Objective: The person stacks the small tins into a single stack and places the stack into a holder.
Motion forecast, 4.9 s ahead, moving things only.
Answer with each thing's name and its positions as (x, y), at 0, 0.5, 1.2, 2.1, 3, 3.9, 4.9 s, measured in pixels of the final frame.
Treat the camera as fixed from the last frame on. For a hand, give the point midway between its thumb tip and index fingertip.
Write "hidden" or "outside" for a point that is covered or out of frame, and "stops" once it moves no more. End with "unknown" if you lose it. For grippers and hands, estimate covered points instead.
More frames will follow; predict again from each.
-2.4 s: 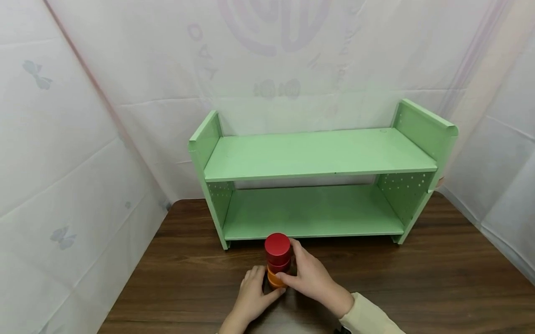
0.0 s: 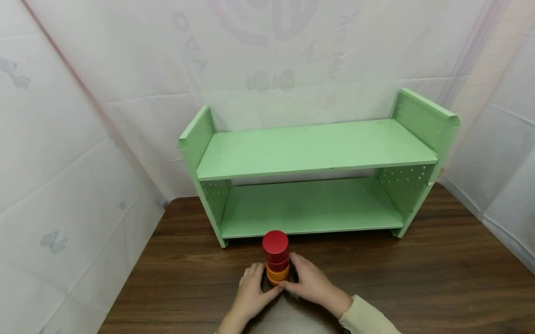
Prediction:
left hand: (271, 277) (270, 277) (270, 278) (271, 279) (274, 279) (276, 287) (282, 288)
right hand: (274, 270) (273, 272) (273, 274) (274, 275) (277, 277) (280, 283) (285, 287)

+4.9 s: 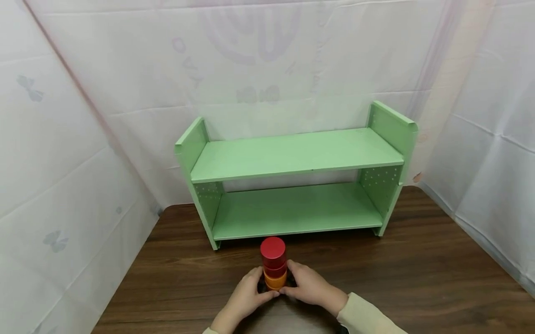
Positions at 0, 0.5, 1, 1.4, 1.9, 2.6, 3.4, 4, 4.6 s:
stack of red and orange tins: (274, 263) (277, 267) (281, 270) (284, 271) (289, 270) (293, 277) (295, 271) (292, 262) (296, 251)
left hand: (270, 283) (274, 285) (277, 288) (281, 288) (285, 288) (290, 297) (288, 295) (285, 288) (289, 279)
right hand: (273, 282) (276, 283) (280, 286) (281, 286) (285, 288) (289, 297) (287, 293) (285, 287) (288, 276)

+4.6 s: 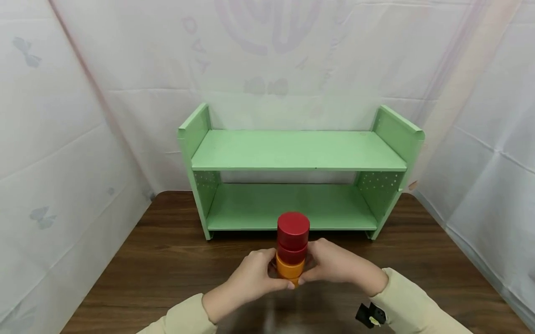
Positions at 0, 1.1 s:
stack of red and orange tins: (292, 248) (296, 229)
left hand: (286, 276) (291, 254)
right hand: (285, 273) (292, 252)

